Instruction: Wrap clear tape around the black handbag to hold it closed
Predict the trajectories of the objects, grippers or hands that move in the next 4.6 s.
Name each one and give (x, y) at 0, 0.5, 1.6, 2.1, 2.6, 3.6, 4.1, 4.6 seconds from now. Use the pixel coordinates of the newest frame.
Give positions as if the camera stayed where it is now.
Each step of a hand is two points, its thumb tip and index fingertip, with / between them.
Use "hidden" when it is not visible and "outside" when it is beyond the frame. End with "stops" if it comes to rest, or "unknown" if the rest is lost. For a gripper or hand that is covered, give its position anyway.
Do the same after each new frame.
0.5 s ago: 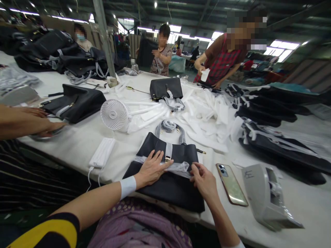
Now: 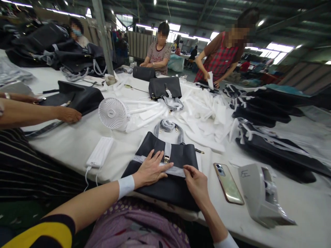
piece of clear tape: hidden hidden hidden hidden hidden hidden (276, 208) (299, 236)
translucent white wrapping strip: (167, 169) (167, 168) (166, 167) (165, 167) (166, 169) (159, 167) stops
left hand: (167, 175)/(173, 163) (167, 176)/(173, 163) (168, 177)/(174, 165) (168, 177)/(174, 165) (168, 179)/(174, 166) (179, 189)/(186, 178) stops
right hand: (184, 167)/(182, 166) (192, 170)/(192, 173) (187, 171)/(186, 168) (176, 179)/(173, 170) (183, 182)/(179, 174) (278, 208)/(287, 207) (276, 206)/(275, 212) (306, 238)/(307, 242)

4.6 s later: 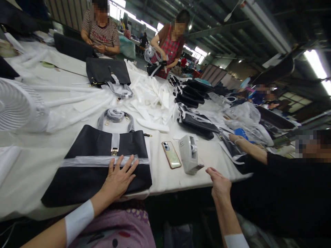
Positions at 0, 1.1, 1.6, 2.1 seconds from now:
piece of clear tape: (204, 169) (136, 163) (134, 157) (133, 156)
right hand: (207, 168)/(207, 170) (137, 163)/(138, 167) (136, 155)/(141, 162) (135, 154)/(142, 160)

